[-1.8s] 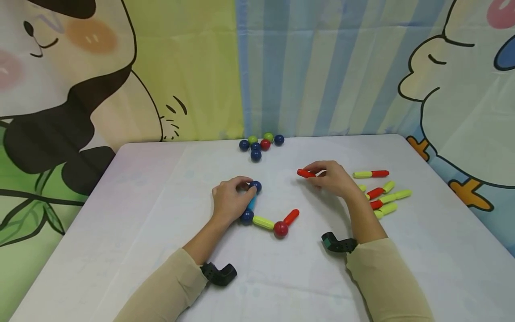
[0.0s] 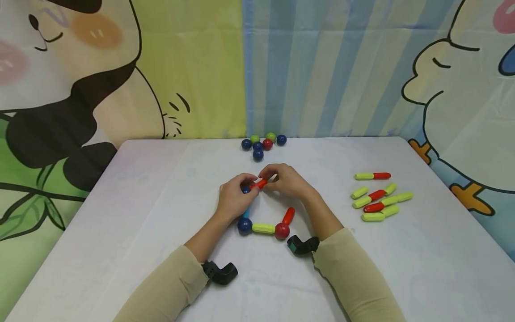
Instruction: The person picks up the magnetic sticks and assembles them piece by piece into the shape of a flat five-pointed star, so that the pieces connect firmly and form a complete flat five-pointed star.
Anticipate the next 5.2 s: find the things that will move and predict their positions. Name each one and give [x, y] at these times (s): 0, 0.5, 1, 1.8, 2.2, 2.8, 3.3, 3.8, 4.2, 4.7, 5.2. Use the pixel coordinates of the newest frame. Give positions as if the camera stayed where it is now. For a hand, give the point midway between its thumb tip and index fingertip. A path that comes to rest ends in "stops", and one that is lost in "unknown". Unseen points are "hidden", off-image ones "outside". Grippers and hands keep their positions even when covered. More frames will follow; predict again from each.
magnetic stick and ball assembly: [263, 229] [263, 227] [260, 218] stops
red magnetic stick: [260, 185] [256, 185] [250, 181] stops
dark blue magnetic ball: [258, 155] [258, 155] [258, 155] [267, 159] [268, 165] [263, 173] stops
right hand: [260, 183] [267, 168] [259, 160] [264, 159] [265, 163] [260, 172] [264, 171] [281, 170] [303, 167] [344, 162] [360, 176]

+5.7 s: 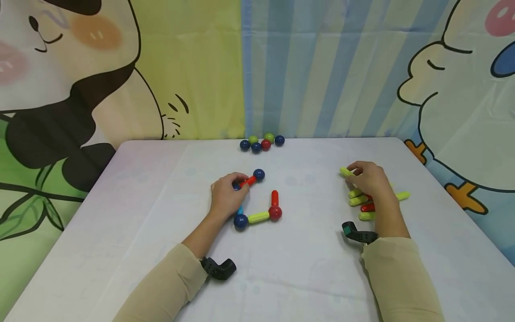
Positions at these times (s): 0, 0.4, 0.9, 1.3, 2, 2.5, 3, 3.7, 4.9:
magnetic stick and ball assembly: [259, 217] [259, 218] [259, 218] [258, 217] [259, 217] [268, 214] [279, 212] stops
yellow-green magnetic stick: [348, 173] [321, 168] [288, 173] [273, 176] [272, 178] stops
right hand: [346, 174] [319, 169] [286, 174] [274, 177] [276, 180] [277, 194] [281, 188] [281, 187] [284, 144]

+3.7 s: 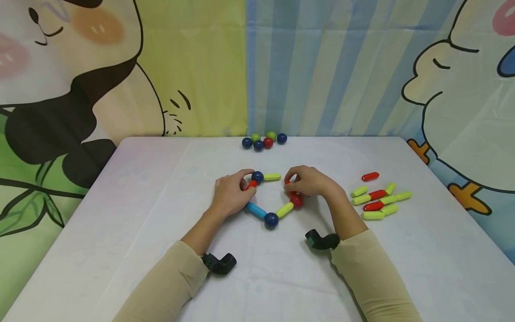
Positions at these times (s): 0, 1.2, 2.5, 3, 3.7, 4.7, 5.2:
dark blue magnetic ball: [282, 139] [282, 139] [283, 142] [284, 138] [290, 143] [289, 171] [287, 175]
right hand: [283, 185] [287, 142] [283, 141] [284, 139] [289, 142] [287, 171] [284, 174]

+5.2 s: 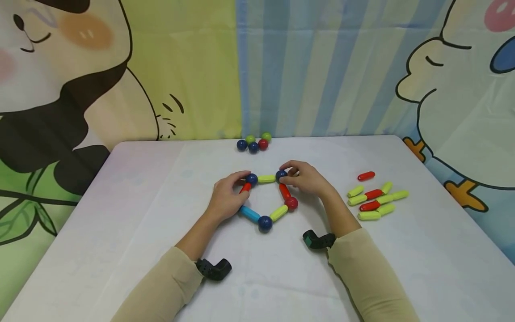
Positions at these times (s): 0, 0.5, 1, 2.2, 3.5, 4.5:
left hand: [247, 182] [249, 178] [257, 178] [256, 178] [255, 173] [243, 185]
right hand: [279, 175] [279, 177] [278, 176] [277, 180] [278, 182] [338, 170]

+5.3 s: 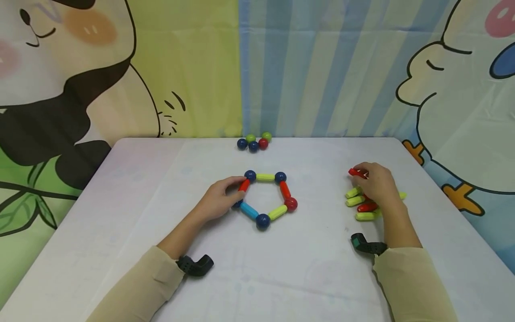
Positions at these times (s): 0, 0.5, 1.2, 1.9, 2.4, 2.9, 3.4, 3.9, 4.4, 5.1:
red magnetic stick: [358, 173] [337, 170] [303, 174] [296, 179] stops
right hand: [353, 175] [333, 172] [299, 176] [292, 181] [290, 181] [297, 178] [313, 172] [339, 175] [354, 187] [345, 189]

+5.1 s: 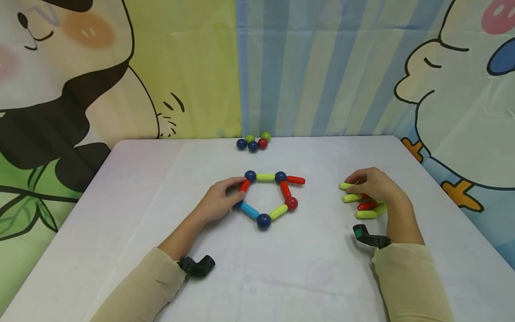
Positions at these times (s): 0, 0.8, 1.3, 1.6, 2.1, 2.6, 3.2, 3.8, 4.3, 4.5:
yellow-green magnetic stick: [348, 186] [334, 174] [319, 183] [313, 191] [304, 195] [302, 192] [301, 193] [301, 193] hidden hidden
right hand: [345, 187] [330, 177] [316, 186] [309, 194] [302, 197] [301, 194] [295, 177] [280, 144] [267, 141] [266, 142]

